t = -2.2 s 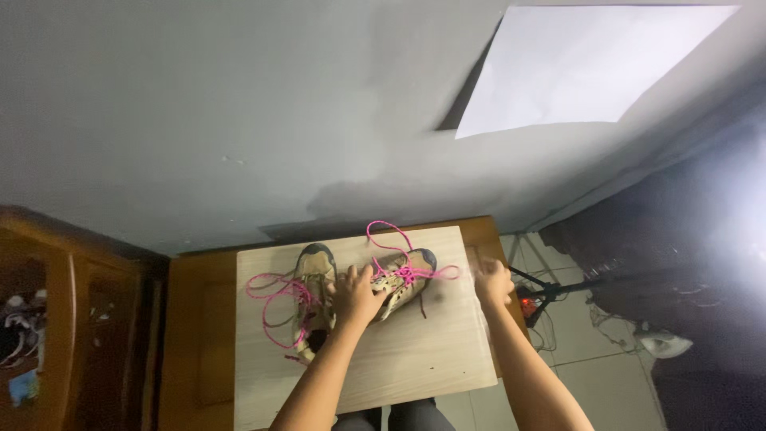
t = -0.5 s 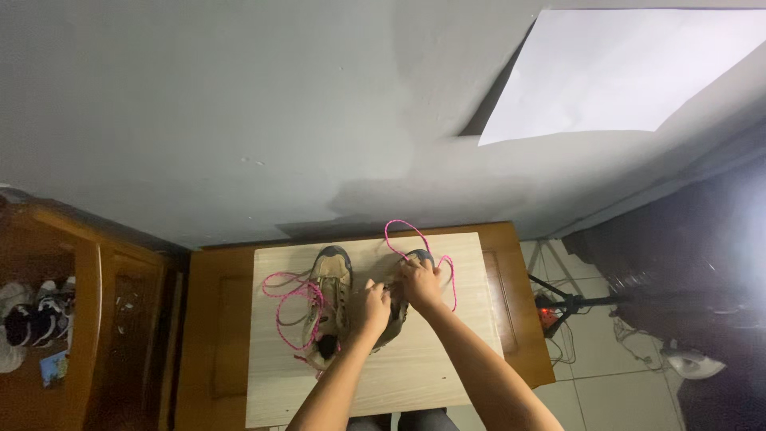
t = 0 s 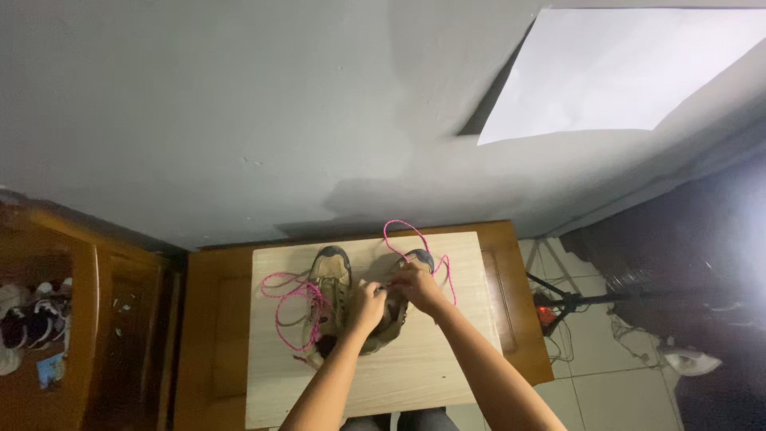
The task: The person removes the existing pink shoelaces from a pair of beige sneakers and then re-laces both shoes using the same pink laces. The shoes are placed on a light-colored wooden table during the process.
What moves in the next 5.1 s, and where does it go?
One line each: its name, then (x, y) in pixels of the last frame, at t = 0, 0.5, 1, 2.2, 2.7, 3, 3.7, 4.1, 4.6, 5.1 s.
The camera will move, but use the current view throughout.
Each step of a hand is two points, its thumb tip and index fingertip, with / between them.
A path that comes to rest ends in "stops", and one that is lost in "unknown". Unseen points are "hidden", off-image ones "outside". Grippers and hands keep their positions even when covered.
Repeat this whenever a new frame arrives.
pink shoelace: (416, 257) (413, 260) (411, 262) (407, 283) (406, 278) (401, 272) (405, 272) (408, 268) (406, 267) (420, 267)
left hand: (384, 291)/(379, 286) (391, 283)/(387, 279) (388, 276)/(385, 276) (373, 289)/(370, 289) (380, 274)/(379, 276) (363, 262)/(361, 262) (388, 282)/(391, 280) (388, 296)/(378, 268) (375, 301)/(368, 290) (379, 298)/(378, 288)
right hand: (396, 287)/(391, 278) (399, 289)/(398, 281) (398, 289)/(400, 285) (435, 262)/(435, 263) (400, 295)/(400, 291) (401, 292)/(401, 278) (400, 290)/(401, 286) (399, 287)/(400, 281) (400, 283)/(399, 280) (392, 284)/(388, 277)

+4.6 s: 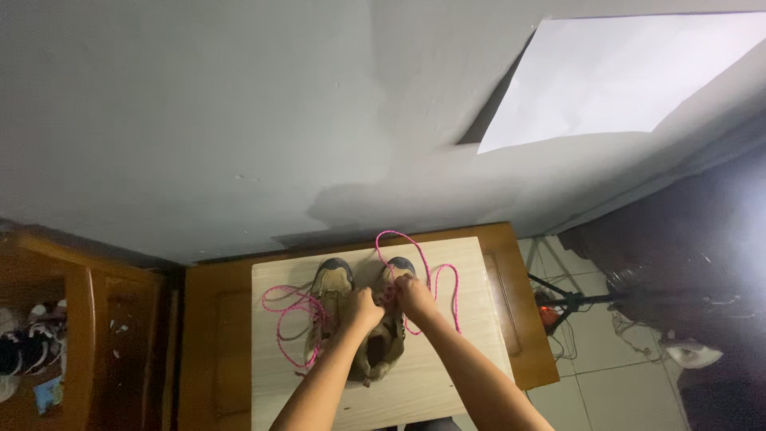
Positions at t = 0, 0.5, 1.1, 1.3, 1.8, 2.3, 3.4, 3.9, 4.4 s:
pink shoelace: (407, 271) (421, 270) (423, 279) (422, 286) (436, 272) (433, 295) (444, 279) stops
left hand: (377, 306)/(369, 295) (381, 303)/(379, 293) (385, 302)/(375, 294) (384, 309)/(375, 293) (384, 309)/(375, 295) (392, 310)/(384, 300) (396, 311)/(388, 296) (391, 297)/(388, 298) (385, 305)/(381, 304)
right hand: (401, 286)/(400, 284) (394, 289)/(389, 281) (389, 286)/(387, 279) (426, 253)/(429, 244) (391, 293)/(386, 284) (438, 256)/(437, 247) (408, 298)/(409, 297) (405, 296)/(406, 293) (401, 296)/(405, 288)

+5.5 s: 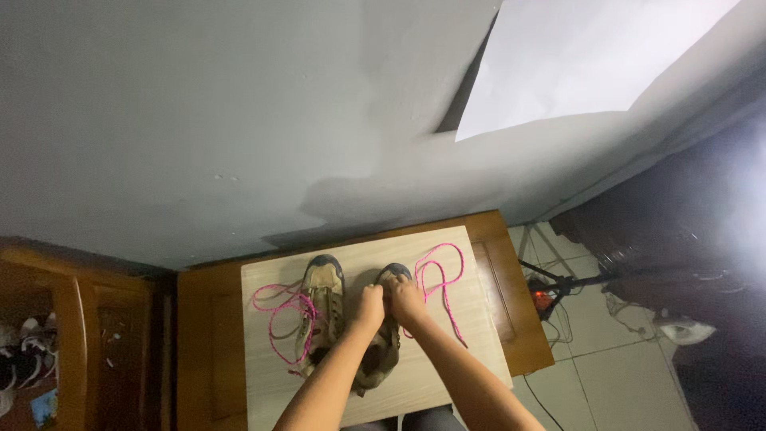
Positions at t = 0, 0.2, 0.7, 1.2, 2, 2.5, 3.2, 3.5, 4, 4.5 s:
left hand: (377, 292)/(380, 292) (380, 300)/(376, 297) (379, 302)/(371, 302) (378, 309)/(366, 301) (371, 304)/(367, 305) (373, 304)/(368, 306) (375, 310)/(374, 309) (376, 305)/(383, 302) (365, 287)/(365, 285) (369, 278)/(365, 281)
right hand: (393, 292)/(393, 283) (390, 293)/(391, 283) (380, 299)/(376, 296) (383, 298)/(376, 291) (388, 299)/(388, 290) (388, 295)/(392, 290) (442, 241)/(445, 239) (411, 279)/(409, 276) (381, 324)/(404, 311) (382, 327)/(410, 307)

